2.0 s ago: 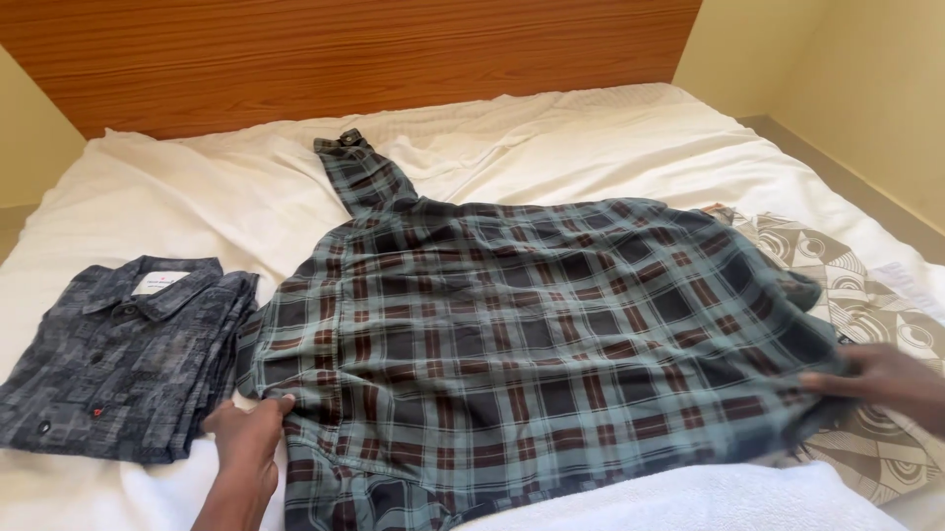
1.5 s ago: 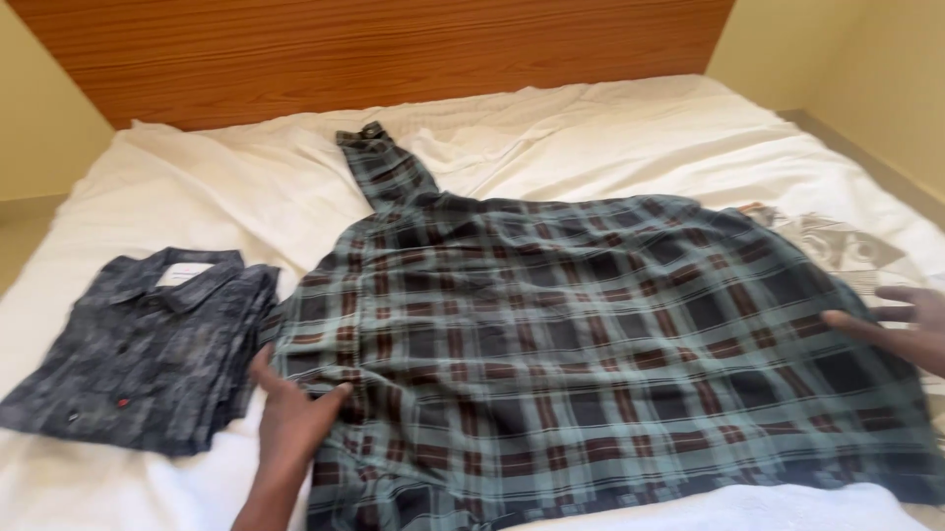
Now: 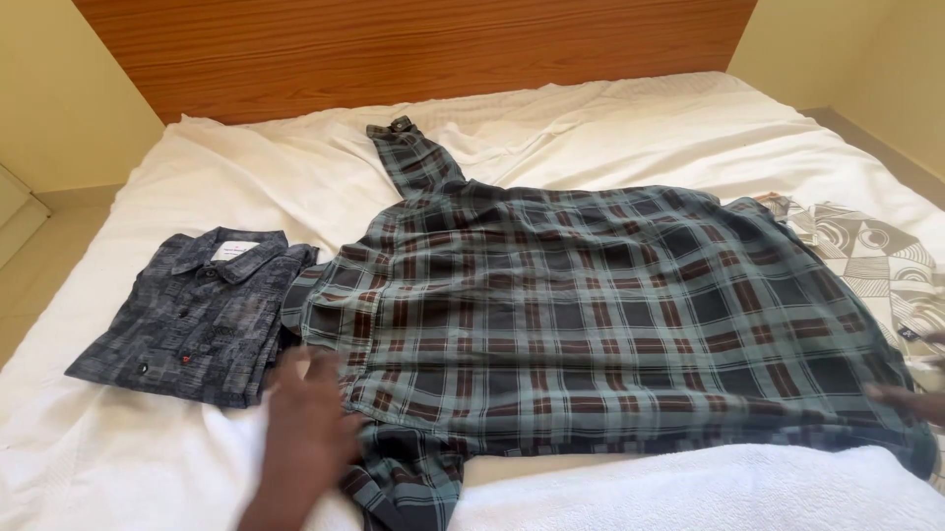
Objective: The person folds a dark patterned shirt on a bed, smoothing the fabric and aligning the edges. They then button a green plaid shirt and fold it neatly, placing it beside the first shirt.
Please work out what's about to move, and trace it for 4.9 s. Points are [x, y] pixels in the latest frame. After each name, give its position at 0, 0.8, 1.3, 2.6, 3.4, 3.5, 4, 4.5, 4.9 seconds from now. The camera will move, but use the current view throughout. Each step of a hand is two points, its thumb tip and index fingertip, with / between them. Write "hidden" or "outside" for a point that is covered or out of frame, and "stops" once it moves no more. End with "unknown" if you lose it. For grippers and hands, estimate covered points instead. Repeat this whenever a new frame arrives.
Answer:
green plaid shirt: [576, 317] [587, 321] [576, 346] [552, 299] [562, 316] [550, 319] [559, 308] [568, 309] [567, 313]
left hand: [369, 431]/[349, 370] [506, 473]/[511, 451] [447, 441]/[471, 421] [515, 261]/[484, 223] [508, 407]/[477, 351] [506, 391]/[478, 341] [471, 357]/[411, 341] [463, 357]/[407, 342] [472, 363]/[436, 337]
right hand: [860, 395]/[875, 381] [667, 433]/[630, 401] [867, 475]/[832, 444] [609, 272]/[619, 227] [623, 372]/[639, 374] [554, 387]/[559, 361] [608, 403]/[600, 344] [736, 384]/[725, 322] [733, 391]/[718, 328]

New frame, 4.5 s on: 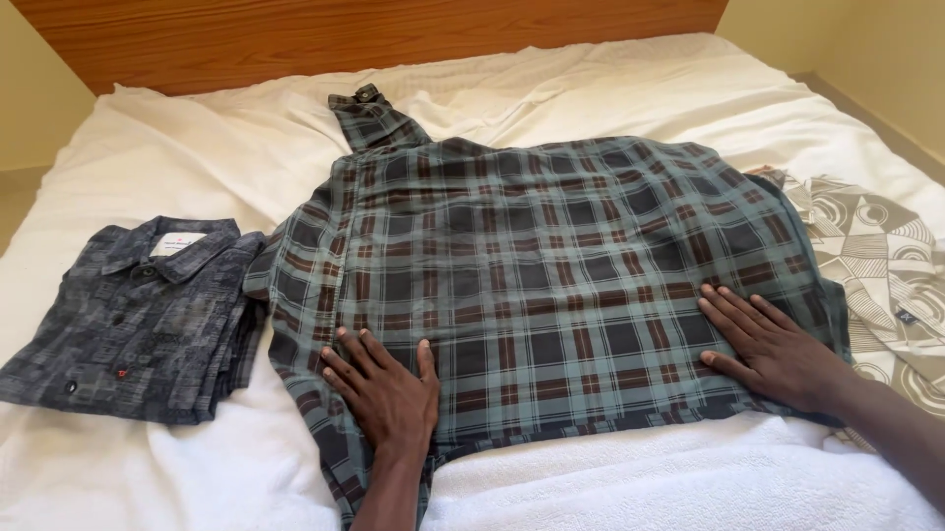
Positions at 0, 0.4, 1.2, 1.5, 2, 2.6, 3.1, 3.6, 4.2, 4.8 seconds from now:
green plaid shirt: [534, 288] [533, 292] [533, 303] [540, 295] [547, 282] [528, 251] [532, 257] [532, 257] [535, 264] [533, 266]
left hand: [420, 345]/[358, 331] [431, 351]/[391, 323] [427, 363]/[394, 327] [445, 451]/[431, 392] [313, 506]/[308, 478] [74, 208]/[109, 219] [338, 288]/[322, 312] [321, 290]/[316, 307] [344, 279]/[321, 256] [343, 281]/[320, 249]
right hand: [710, 362]/[700, 296] [707, 370]/[693, 303] [661, 392]/[652, 314] [704, 448]/[644, 347] [752, 345]/[741, 328] [719, 267]/[734, 241] [765, 244]/[769, 251] [749, 256]/[777, 254] [756, 269]/[766, 260] [759, 262]/[761, 262]

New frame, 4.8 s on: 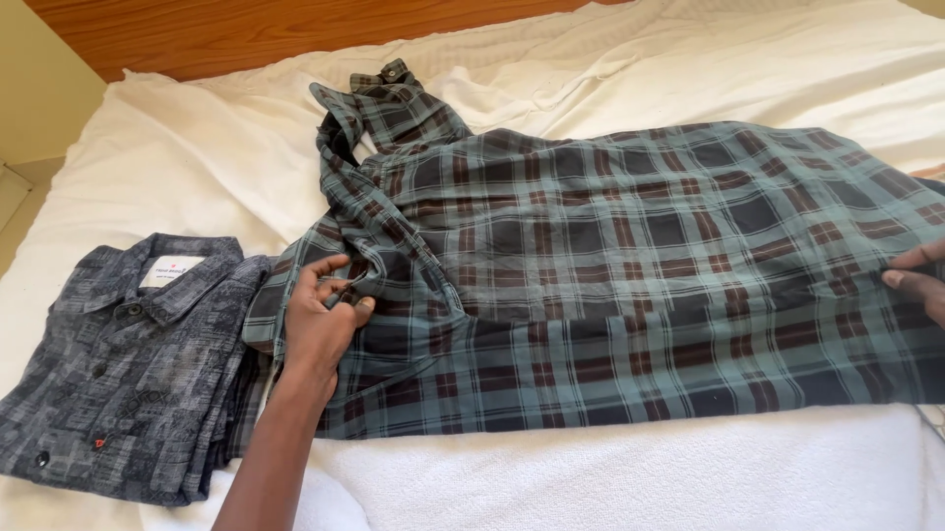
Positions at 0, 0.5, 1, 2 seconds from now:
left hand: [374, 303]/[348, 263] [364, 289]/[344, 262] [389, 290]/[376, 290] [509, 279]/[467, 230]
right hand: [881, 276]/[883, 276] [879, 264]/[892, 243] [780, 311]/[791, 279] [672, 317]/[698, 246]

